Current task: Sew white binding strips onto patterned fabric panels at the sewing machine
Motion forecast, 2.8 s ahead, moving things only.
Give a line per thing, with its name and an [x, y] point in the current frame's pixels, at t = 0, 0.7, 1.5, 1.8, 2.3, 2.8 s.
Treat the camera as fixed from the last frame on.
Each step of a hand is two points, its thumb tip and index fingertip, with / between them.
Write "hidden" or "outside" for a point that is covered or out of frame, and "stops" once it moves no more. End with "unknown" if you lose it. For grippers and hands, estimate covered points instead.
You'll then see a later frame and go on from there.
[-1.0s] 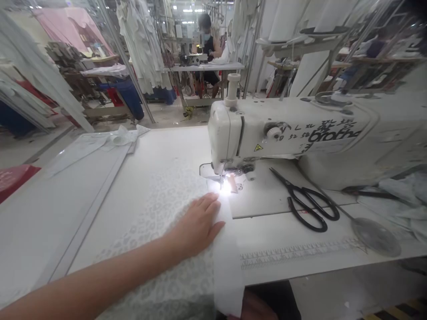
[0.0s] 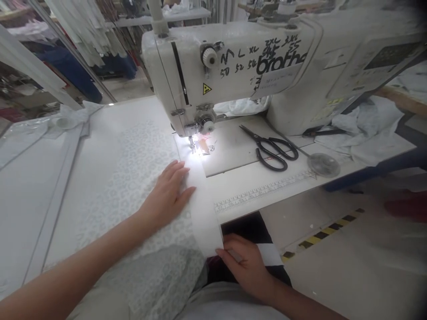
white leopard-print fabric panel: [137, 218] [133, 224] [132, 208] [136, 202] [128, 194] [131, 200]
white binding strip: [203, 203] [198, 209] [193, 194] [195, 190] [200, 187] [206, 212]
left hand: [193, 188]/[191, 172] [194, 202]/[199, 187] [187, 163]/[185, 150] [183, 148]/[179, 141] [202, 244]/[215, 228] [213, 278]/[224, 270]
right hand: [220, 249]/[218, 260] [228, 257]/[212, 259] [202, 184]/[198, 195] [199, 168]/[191, 174] [228, 243]/[219, 231] [230, 285]/[231, 285]

